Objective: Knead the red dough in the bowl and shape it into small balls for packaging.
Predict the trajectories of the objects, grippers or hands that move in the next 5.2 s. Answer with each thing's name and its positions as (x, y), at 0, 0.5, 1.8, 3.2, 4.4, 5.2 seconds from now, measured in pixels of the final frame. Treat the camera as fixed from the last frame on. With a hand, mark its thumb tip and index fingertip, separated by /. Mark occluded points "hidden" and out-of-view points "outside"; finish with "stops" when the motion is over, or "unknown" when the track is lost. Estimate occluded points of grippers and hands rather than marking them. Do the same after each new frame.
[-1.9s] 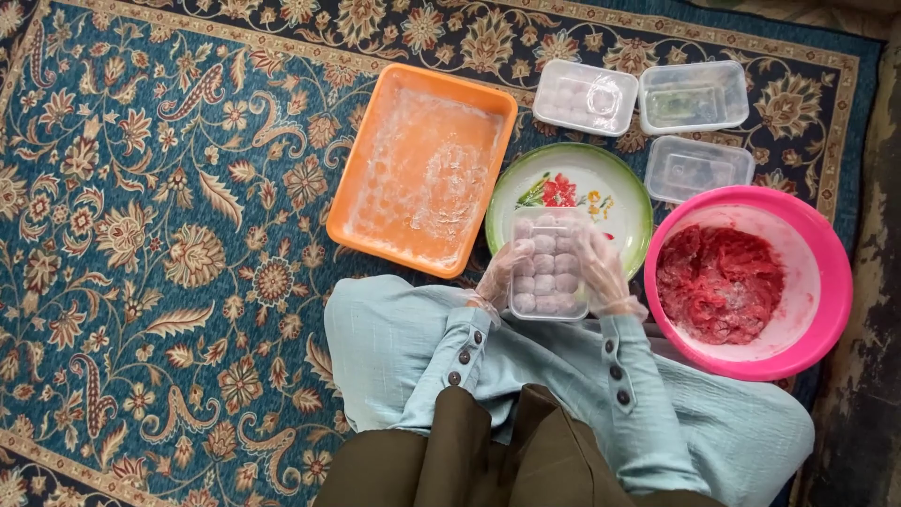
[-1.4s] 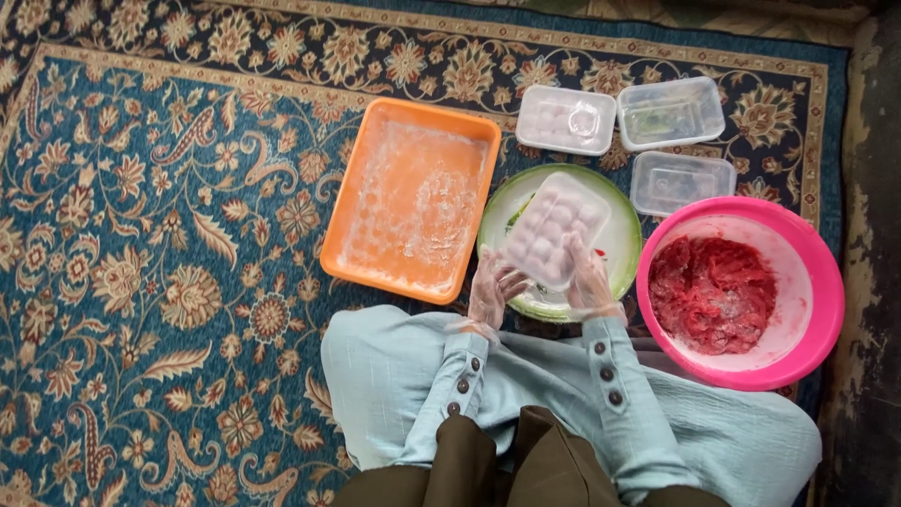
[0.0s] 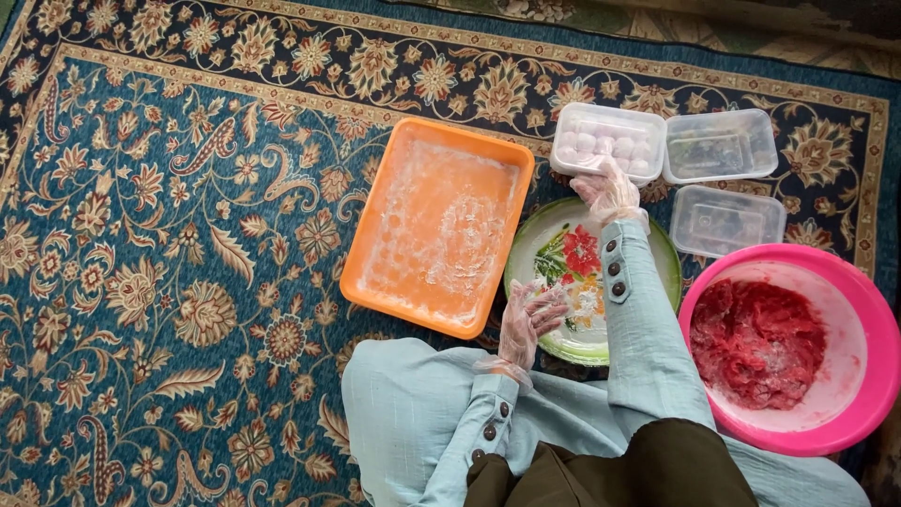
small piece of red dough: hidden hidden hidden (767, 365) (804, 383) (835, 391)
left hand: (512, 282)/(537, 282) (515, 285)/(537, 285) (742, 394)/(732, 374) (761, 406)/(766, 344) (765, 393)/(788, 375) (758, 369)/(759, 374)
right hand: (593, 166)/(596, 171) (606, 164)/(603, 176) (729, 379)/(757, 331) (761, 371)/(774, 351) (803, 387)/(856, 366) (814, 381)/(882, 360)

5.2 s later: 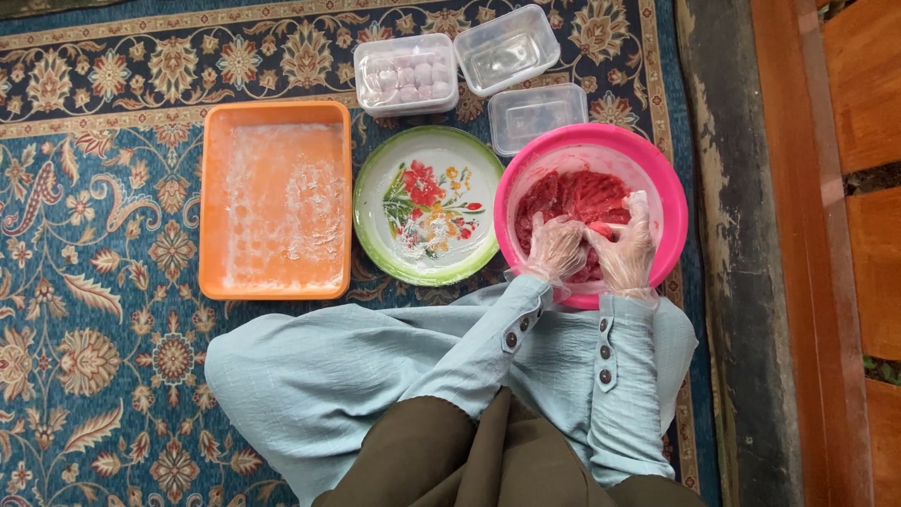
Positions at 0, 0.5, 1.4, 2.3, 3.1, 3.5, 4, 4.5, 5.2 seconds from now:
small piece of red dough: (600, 230) (604, 227) (622, 220) (530, 243) (350, 260) (370, 266) (386, 264) (399, 268) (403, 262)
left hand: (580, 238)/(583, 242) (587, 239)/(587, 241) (592, 238)/(586, 240) (543, 258)/(529, 212) (361, 256)/(361, 251) (370, 248)/(379, 252) (396, 260)/(394, 251) (400, 264)/(405, 260) (399, 268)/(400, 263)
right hand: (583, 227)/(623, 190) (591, 224)/(632, 191) (610, 218)/(664, 189) (531, 256)/(596, 208) (392, 254)/(386, 242) (433, 244)/(438, 247) (406, 262)/(410, 259) (389, 277)/(397, 255) (407, 267)/(420, 238)

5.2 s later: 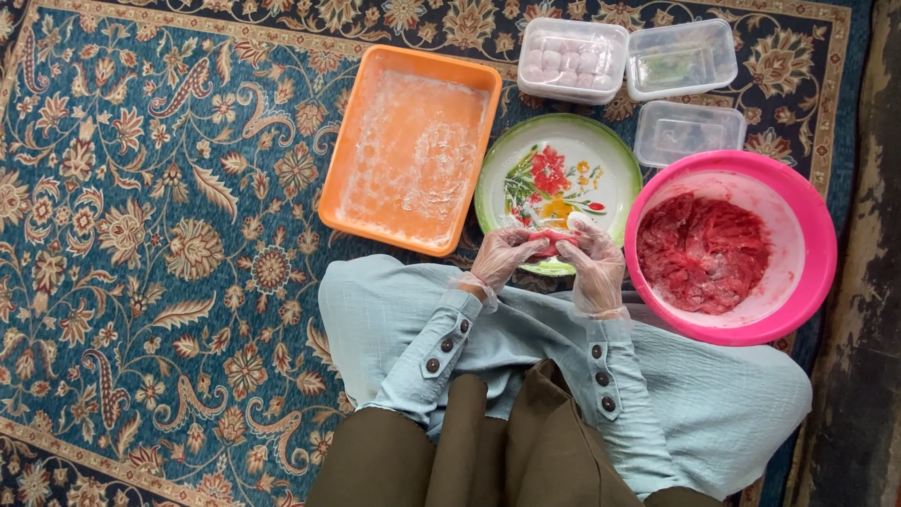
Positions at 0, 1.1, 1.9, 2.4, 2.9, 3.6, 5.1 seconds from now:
right hand: (555, 244)/(574, 220) (533, 253)/(550, 214) (547, 249)/(569, 220) (567, 245)/(595, 223) (573, 244)/(586, 232) (543, 264)/(569, 224) (580, 246)/(609, 218)

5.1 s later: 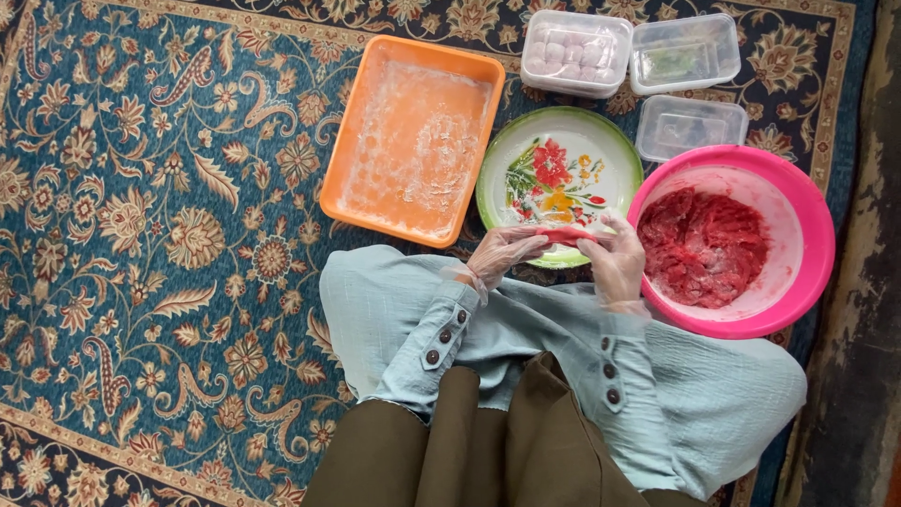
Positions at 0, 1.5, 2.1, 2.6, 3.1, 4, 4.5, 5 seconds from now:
small piece of red dough: (566, 235) (555, 241) (564, 236) (536, 230) (551, 246) (563, 245) (564, 237) (547, 243)
left hand: (550, 240)/(550, 231) (544, 237)/(542, 234) (546, 237)/(544, 229) (543, 237)/(535, 221) (549, 245)/(548, 245) (547, 239)/(544, 239) (553, 238)/(556, 233) (546, 244)/(545, 237)
right hand: (581, 238)/(610, 209) (569, 247)/(617, 208) (583, 233)/(631, 201) (550, 254)/(576, 210) (539, 251)/(556, 228) (575, 253)/(593, 240) (570, 235)/(584, 227) (533, 261)/(571, 216)

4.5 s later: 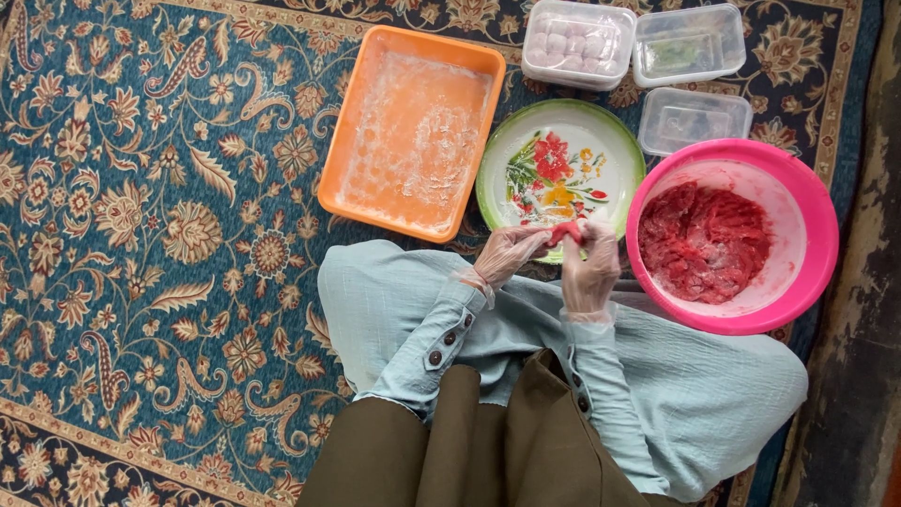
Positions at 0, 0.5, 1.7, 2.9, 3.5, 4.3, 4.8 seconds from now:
small piece of red dough: (565, 232) (547, 239) (569, 246) (545, 243) (557, 242) (559, 255) (569, 251)
left hand: (553, 234)/(556, 229) (546, 239)/(545, 232) (552, 240)/(549, 239) (558, 248)/(557, 241) (556, 243)/(555, 239) (560, 259)/(557, 254) (556, 251)/(555, 244)
right hand: (571, 231)/(585, 222) (533, 258)/(572, 211) (578, 251)/(619, 214) (541, 252)/(563, 208) (564, 254)/(591, 226) (563, 261)/(594, 217) (587, 257)/(617, 221)

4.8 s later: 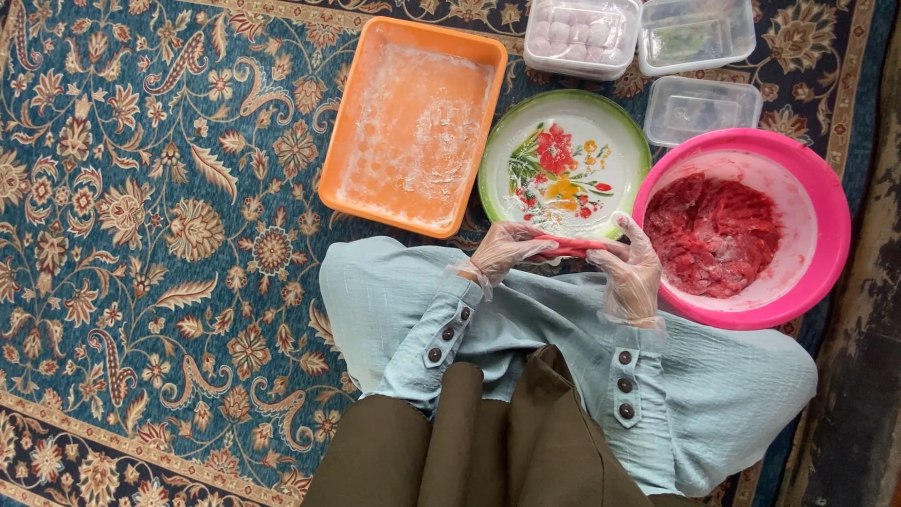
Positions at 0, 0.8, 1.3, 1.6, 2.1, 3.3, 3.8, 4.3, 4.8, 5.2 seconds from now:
small piece of red dough: (572, 246) (543, 221) (551, 242) (558, 242) (569, 244) (549, 239) (554, 243) (559, 240) (534, 221) (526, 207)
left hand: (558, 246)/(558, 239) (555, 228)/(552, 209) (562, 245)/(560, 237) (561, 244)/(557, 242) (554, 238)/(554, 237) (556, 240)/(554, 228) (557, 242)/(554, 241) (553, 235)/(548, 234) (534, 215)/(531, 214) (527, 205)/(522, 203)
right hand: (590, 252)/(621, 215) (555, 253)/(572, 206) (550, 245)/(566, 210) (554, 246)/(589, 211) (580, 246)/(617, 211) (540, 252)/(562, 201) (555, 251)/(575, 229) (573, 244)/(590, 238) (575, 234)/(581, 217) (555, 227)/(554, 229)

